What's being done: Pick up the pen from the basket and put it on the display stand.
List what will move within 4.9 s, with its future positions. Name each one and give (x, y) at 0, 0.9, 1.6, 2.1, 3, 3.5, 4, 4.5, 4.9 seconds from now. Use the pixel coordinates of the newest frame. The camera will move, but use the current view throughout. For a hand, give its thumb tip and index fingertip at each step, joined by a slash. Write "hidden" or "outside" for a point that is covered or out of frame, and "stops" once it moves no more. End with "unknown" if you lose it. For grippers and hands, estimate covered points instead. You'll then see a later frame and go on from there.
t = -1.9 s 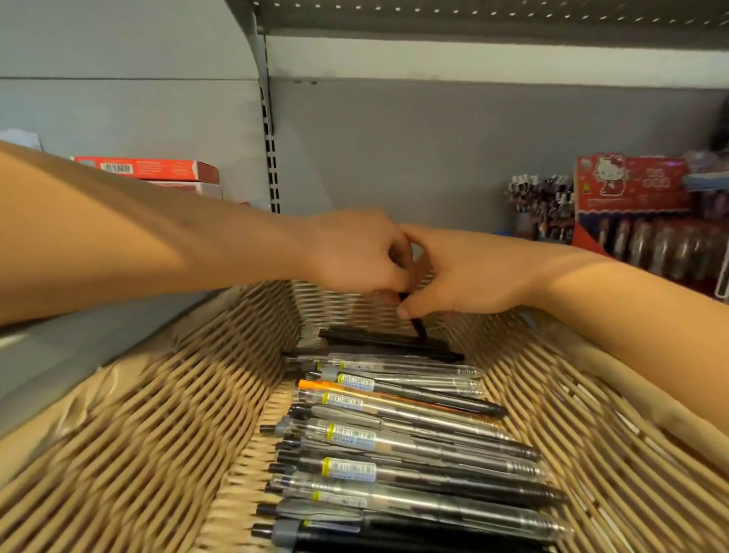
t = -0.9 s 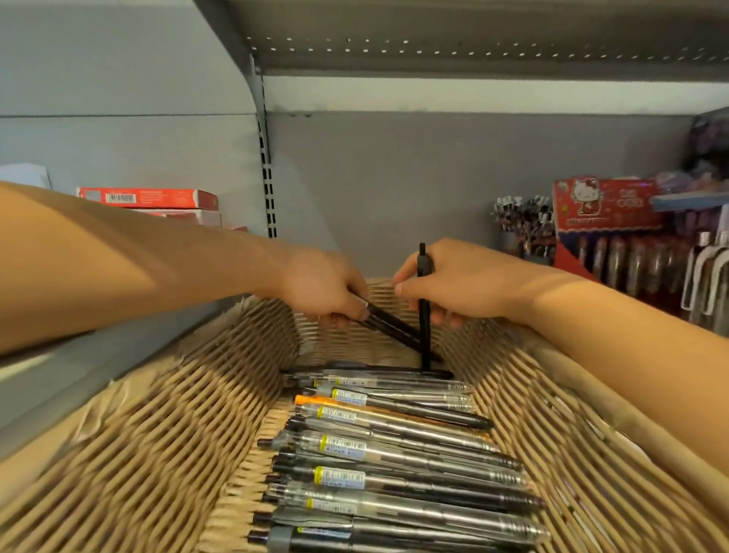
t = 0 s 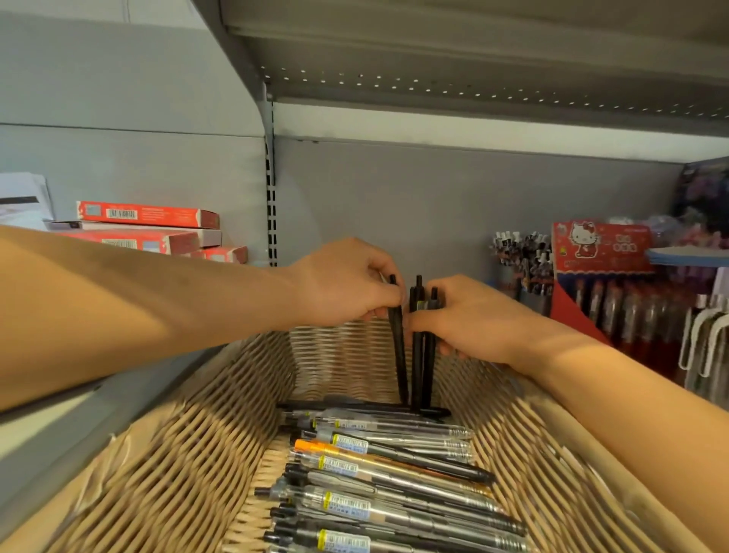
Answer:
clear pen with black grip: hidden hidden hidden hidden hidden hidden (356, 411) (405, 391) (386, 410)
left hand: (404, 296)/(404, 299) (336, 400)/(327, 394) (399, 328)/(397, 321) (389, 324)/(396, 304) (396, 338)/(393, 328) (390, 348)/(368, 340) (331, 409)/(337, 413) (377, 374)/(392, 354) (384, 307)/(412, 286)
right hand: (401, 317)/(405, 328) (392, 326)/(397, 318) (392, 336)/(396, 327) (392, 339)/(389, 320) (388, 343)/(392, 319) (394, 347)/(399, 338) (392, 346)/(388, 340) (390, 347)/(388, 338) (400, 336)/(408, 329)

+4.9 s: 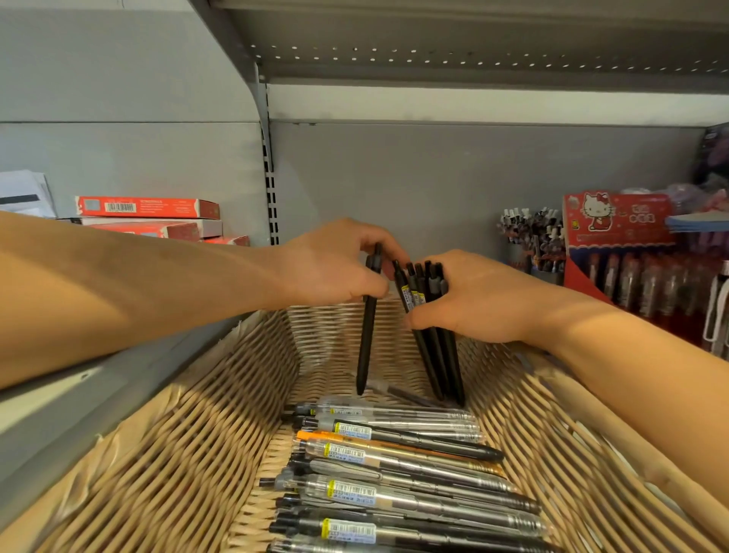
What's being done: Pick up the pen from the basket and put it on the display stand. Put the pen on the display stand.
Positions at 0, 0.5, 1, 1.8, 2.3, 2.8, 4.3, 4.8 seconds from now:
bunch of black pens: (433, 332) (431, 325) (431, 333) (406, 224) outside outside hidden hidden
left hand: (388, 290)/(415, 267) (390, 287)/(403, 272) (394, 309)/(409, 278) (358, 162)/(375, 185) outside outside unknown
right hand: (404, 319)/(412, 312) (398, 309)/(402, 300) (390, 322)/(400, 306) (359, 190)/(359, 172) outside outside unknown

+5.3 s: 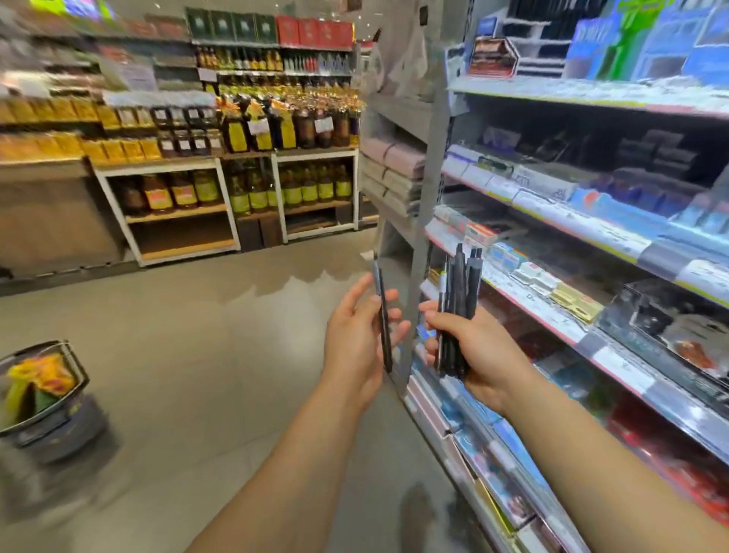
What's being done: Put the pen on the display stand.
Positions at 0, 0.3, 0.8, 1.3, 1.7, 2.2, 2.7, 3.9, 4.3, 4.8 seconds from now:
bunch of black pens: (458, 310) (419, 201) (451, 72) outside outside outside outside outside outside outside
black pen: (383, 314) (374, 194) (408, 88) (468, 9) outside outside outside hidden hidden hidden
left hand: (377, 287)/(386, 268) (380, 181)/(377, 162) (415, 73)/(414, 61) outside outside outside outside outside outside outside
right hand: (425, 315)/(420, 311) (394, 198)/(402, 207) (432, 73)/(434, 80) outside outside outside outside outside outside outside

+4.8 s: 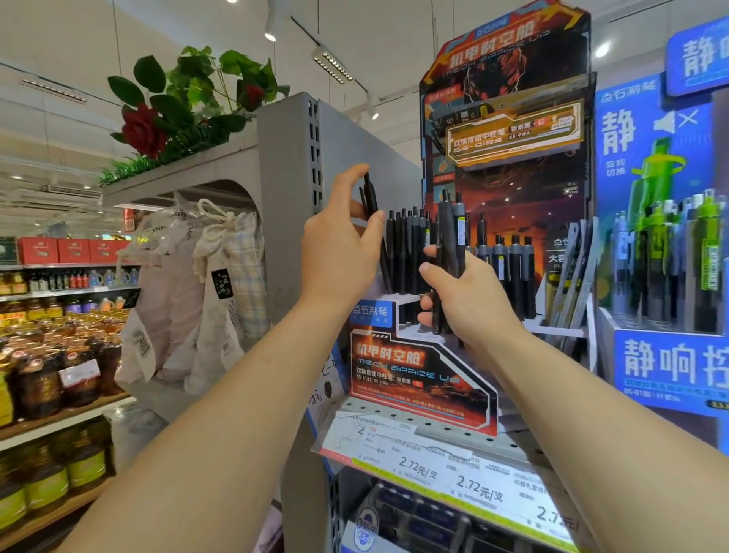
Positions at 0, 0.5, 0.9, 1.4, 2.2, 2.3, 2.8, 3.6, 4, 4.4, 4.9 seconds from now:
black pen: (378, 231) (379, 233) (380, 249) (382, 248) hidden hidden hidden hidden hidden hidden hidden
black pen: hidden hidden hidden hidden (404, 270) (404, 271) (370, 237) (379, 228) (389, 241) (396, 242) hidden
left hand: (380, 206)/(365, 163) (384, 202)/(373, 161) (383, 229)/(379, 186) (391, 250)/(389, 200) (401, 235)/(376, 197) (401, 237)/(377, 200) (361, 205)/(347, 168) (388, 221)/(371, 156) (400, 236)/(391, 184) (403, 238)/(396, 186) (400, 224)/(390, 200)
right hand: (424, 259)/(422, 248) (421, 259)/(418, 246) (421, 260)/(418, 251) (419, 263)/(421, 251) (424, 257)/(414, 263) (429, 256)/(423, 260) (435, 253)/(435, 271) (426, 253)/(436, 244) (425, 250)/(426, 259) (418, 258)/(406, 254) (402, 271)/(401, 273)

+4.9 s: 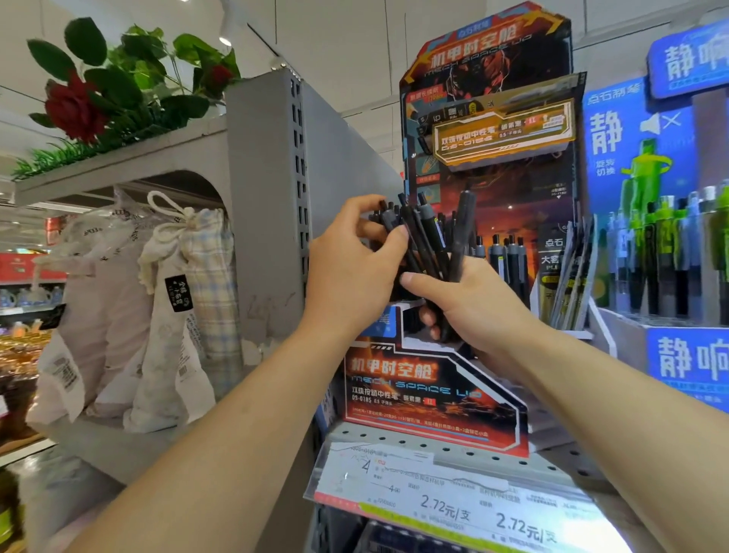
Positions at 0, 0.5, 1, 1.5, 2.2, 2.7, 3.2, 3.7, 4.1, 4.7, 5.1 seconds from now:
bunch of black pens: (441, 262) (469, 255) (456, 255) (454, 255) (454, 263) (451, 250) (464, 231) (444, 241) (462, 248) (463, 272) (457, 264)
black pen: (408, 257) (377, 219) (383, 236) (396, 227) (407, 241) (403, 239) hidden hidden hidden hidden hidden
black pen: hidden hidden hidden hidden hidden hidden (422, 243) (336, 222) (351, 237) (357, 238) (362, 239)
left hand: (398, 220)/(386, 194) (358, 185)/(329, 145) (368, 189)/(364, 161) (386, 174)/(387, 142) (408, 231)/(409, 174) (406, 236)/(408, 181) (412, 207)/(403, 185) (326, 171)/(300, 139) (340, 190)/(330, 159) (359, 204)/(346, 158) (359, 213)/(359, 164)
right hand: (400, 274)/(399, 276) (443, 240)/(427, 253) (441, 234)/(423, 242) (438, 234)/(414, 248) (438, 236)/(412, 251) (430, 245)/(413, 255) (420, 253)/(417, 238) (423, 233)/(400, 241) (447, 236)/(422, 242) (443, 251)/(419, 251) (441, 252)/(415, 257)

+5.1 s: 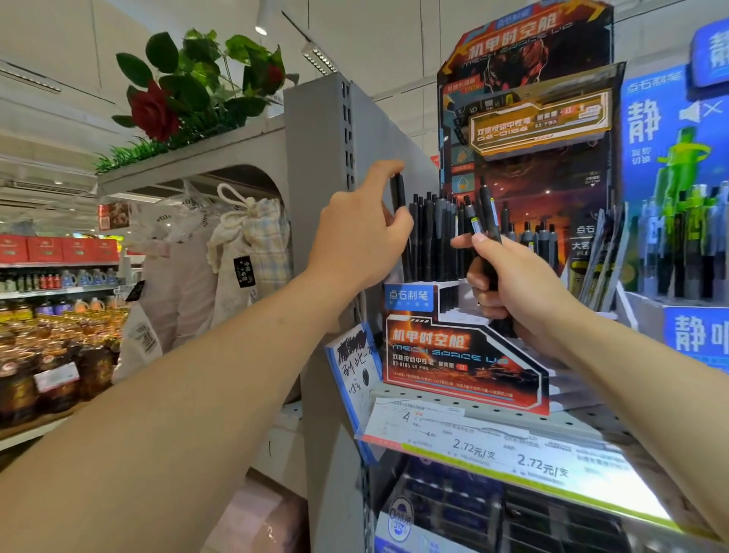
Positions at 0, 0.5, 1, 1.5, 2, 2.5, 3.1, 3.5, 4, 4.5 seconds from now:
black pen: hidden hidden (459, 231) (427, 221) (414, 220) (418, 209) (423, 223) (422, 233) hidden hidden
black pen: hidden hidden hidden (485, 239) (476, 239) (480, 235) (479, 239) (486, 252) (489, 212) (471, 220)
left hand: (402, 202)/(402, 158) (393, 220)/(418, 187) (395, 224)/(407, 199) (405, 184)/(409, 175) (415, 184)/(416, 144) (422, 166)/(418, 137) (443, 225)/(427, 169) (434, 231)/(426, 182) (460, 301)/(385, 247) (446, 297)/(382, 266)
right hand: (475, 237)/(451, 242) (469, 244)/(448, 257) (464, 243)/(457, 262) (461, 242)/(445, 217) (460, 241)/(452, 236) (473, 234)/(467, 214) (470, 237)/(459, 213) (469, 245)/(463, 219) (482, 208)/(495, 178) (464, 213)/(503, 133)

